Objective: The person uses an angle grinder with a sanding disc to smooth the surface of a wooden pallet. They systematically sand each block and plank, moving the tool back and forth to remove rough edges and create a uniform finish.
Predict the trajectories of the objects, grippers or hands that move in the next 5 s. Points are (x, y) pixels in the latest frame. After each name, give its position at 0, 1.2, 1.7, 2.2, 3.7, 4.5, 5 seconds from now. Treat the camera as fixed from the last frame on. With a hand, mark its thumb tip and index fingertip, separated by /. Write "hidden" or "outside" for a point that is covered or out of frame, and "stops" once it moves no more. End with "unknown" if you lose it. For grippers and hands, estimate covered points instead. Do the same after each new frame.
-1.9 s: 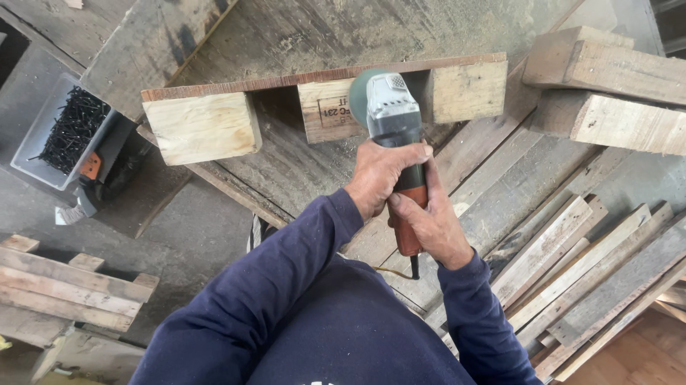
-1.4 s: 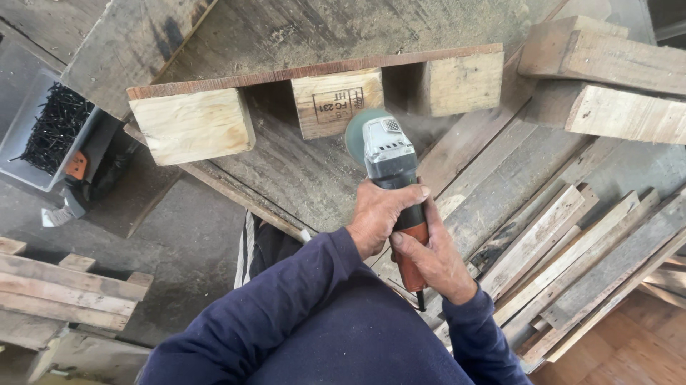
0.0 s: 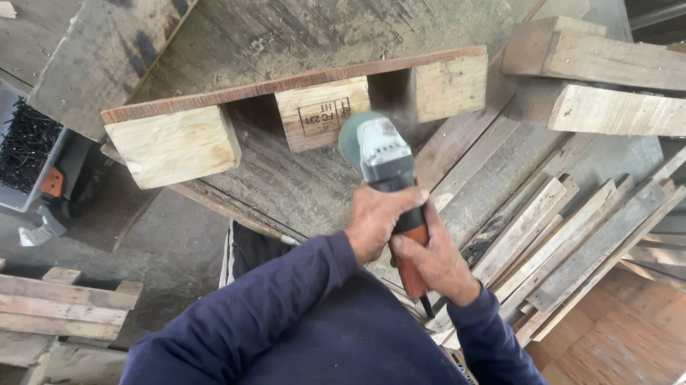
orange and black angle grinder: (394, 192) (346, 162) (342, 185) (332, 200) (355, 172) (375, 186) (397, 161)
left hand: (423, 190)/(416, 182) (369, 166)/(367, 162) (366, 187)/(364, 178) (355, 189)/(352, 178) (378, 185)/(378, 177) (401, 182)/(397, 174) (421, 171)/(415, 165)
right hand: (392, 234)/(407, 186) (350, 216)/(372, 156) (346, 238)/(368, 175) (330, 243)/(353, 172) (356, 228)/(380, 169) (371, 229)/(398, 172) (391, 210)/(410, 166)

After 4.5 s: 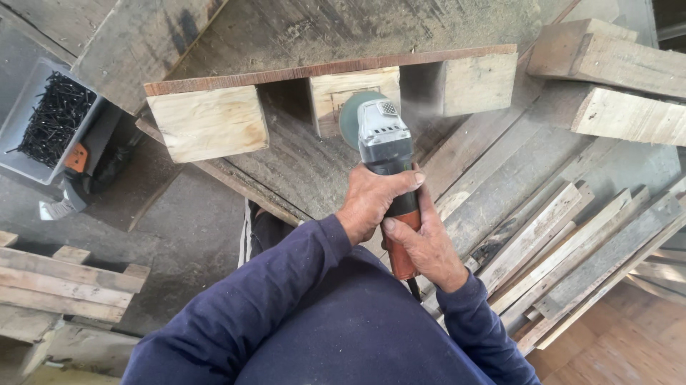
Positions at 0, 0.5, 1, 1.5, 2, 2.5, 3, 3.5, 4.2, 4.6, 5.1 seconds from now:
orange and black angle grinder: (391, 174) (413, 152) (360, 189) (383, 200) (372, 200) (389, 194) (399, 193) (367, 174) (385, 166) (394, 171) (391, 175)
left hand: (418, 170)/(413, 164) (438, 161)/(430, 157) (384, 192)/(378, 180) (408, 208)/(402, 195) (397, 208)/(391, 196) (413, 201)/(407, 190) (424, 201)/(419, 191) (394, 188)/(388, 180) (413, 183)/(407, 178) (421, 181)/(414, 176) (417, 169)/(412, 165)
right hand: (387, 216)/(413, 163) (407, 198)/(424, 158) (361, 240)/(384, 177) (376, 245)/(402, 191) (366, 248)/(381, 203) (380, 239)/(409, 185) (389, 240)/(415, 189) (367, 231)/(389, 178) (384, 224)/(397, 186) (395, 219)/(415, 174) (391, 217)/(405, 177)

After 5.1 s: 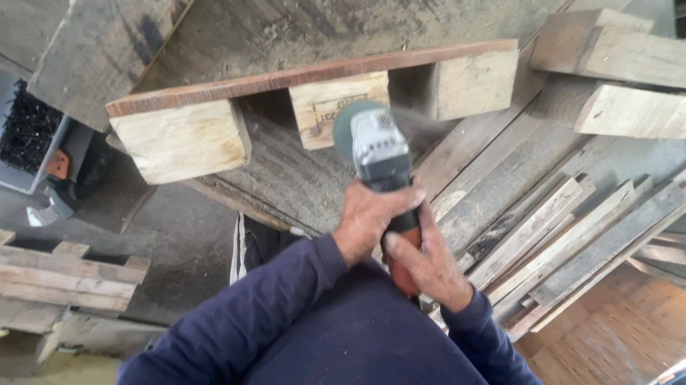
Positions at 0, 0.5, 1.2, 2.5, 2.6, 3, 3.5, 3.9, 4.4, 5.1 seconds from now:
orange and black angle grinder: (389, 187) (385, 176) (406, 176) (401, 171) (407, 172) (400, 171) (360, 175) (390, 173) (437, 173) (350, 159)
left hand: (417, 186)/(412, 177) (416, 184)/(407, 172) (435, 188)/(427, 173) (430, 182)/(421, 169) (435, 183)/(426, 167) (428, 186)/(420, 170) (386, 180)/(382, 166) (417, 183)/(411, 170) (464, 188)/(455, 173) (377, 165)/(372, 154)
right hand: (388, 233)/(405, 185) (390, 228)/(414, 172) (403, 229)/(431, 174) (398, 224)/(425, 165) (400, 224)/(427, 168) (390, 230)/(425, 164) (361, 229)/(387, 161) (385, 228)/(412, 165) (418, 226)/(457, 170) (350, 216)/(377, 148)

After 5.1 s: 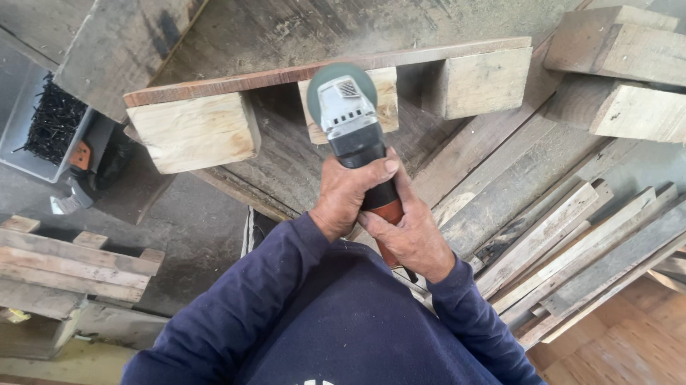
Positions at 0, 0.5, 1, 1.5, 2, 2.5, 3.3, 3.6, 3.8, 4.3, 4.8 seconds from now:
orange and black angle grinder: (363, 157) (436, 163) (377, 185) (392, 192) (427, 185) (340, 192) (389, 183) (370, 183) (379, 181) (409, 183) (367, 193)
left hand: (391, 165)/(386, 154) (465, 174)/(455, 157) (405, 193)/(400, 182) (419, 201)/(413, 189) (449, 198)/(445, 185) (366, 198)/(366, 182) (413, 192)/(410, 178) (394, 192)/(393, 179) (404, 191)/(401, 179) (436, 196)/(428, 181) (392, 203)/(387, 187)
right hand: (361, 214)/(391, 148) (419, 215)/(458, 161) (373, 237)/(398, 178) (384, 243)/(417, 185) (407, 237)/(449, 180) (342, 248)/(373, 178) (380, 235)/(411, 179) (368, 236)/(397, 172) (375, 236)/(405, 174) (397, 233)/(433, 178) (365, 246)/(391, 183)

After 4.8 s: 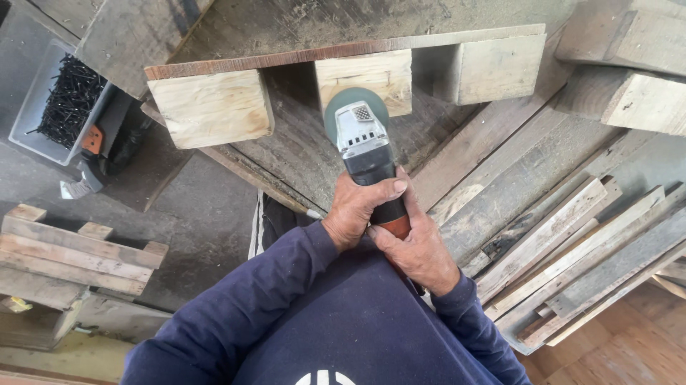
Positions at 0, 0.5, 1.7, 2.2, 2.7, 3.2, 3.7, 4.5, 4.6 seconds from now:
orange and black angle grinder: (374, 176) (405, 179) (385, 153) (430, 153) (420, 153) (424, 167) (407, 151) (428, 171) (428, 144)
left hand: (399, 184)/(394, 172) (431, 189)/(424, 175) (411, 162)/(406, 152) (456, 164)/(449, 156) (446, 166)/(440, 155) (453, 175)/(445, 164) (435, 159)/(428, 152) (459, 174)/(450, 164) (454, 156)/(446, 148)
right hand: (373, 229)/(398, 167) (395, 228)/(429, 174) (381, 208)/(412, 150) (415, 206)/(455, 152) (405, 208)/(435, 158) (409, 215)/(442, 165) (402, 206)/(428, 159) (418, 212)/(439, 171) (417, 195)/(442, 152)

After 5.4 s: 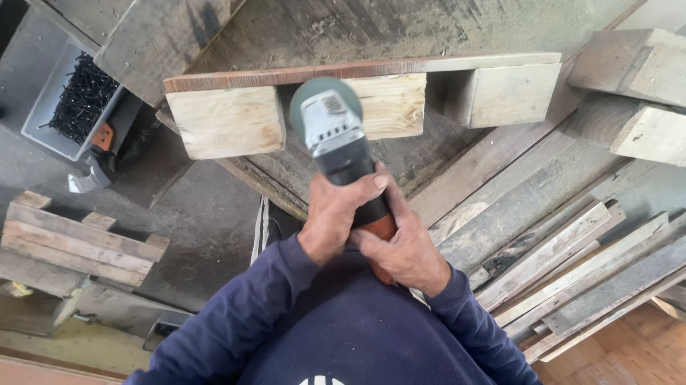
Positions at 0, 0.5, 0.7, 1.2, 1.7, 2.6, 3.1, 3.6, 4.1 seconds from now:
orange and black angle grinder: (350, 173) (380, 203) (375, 166) (369, 168) (377, 179) (376, 202) (374, 181) (342, 177) (342, 180)
left hand: (379, 180)/(374, 168) (407, 208)/(398, 197) (403, 165)/(398, 154) (391, 163)/(390, 157) (398, 174)/(397, 166) (400, 190)/(398, 179) (399, 176)/(398, 172) (364, 175)/(367, 168) (365, 186)/(367, 170)
right hand: (353, 235)/(374, 162) (376, 252)/(402, 190) (375, 219)/(399, 154) (370, 220)/(389, 160) (376, 224)/(397, 166) (363, 243)/(400, 177) (364, 227)/(396, 171) (336, 227)/(368, 167) (338, 235)/(375, 165)

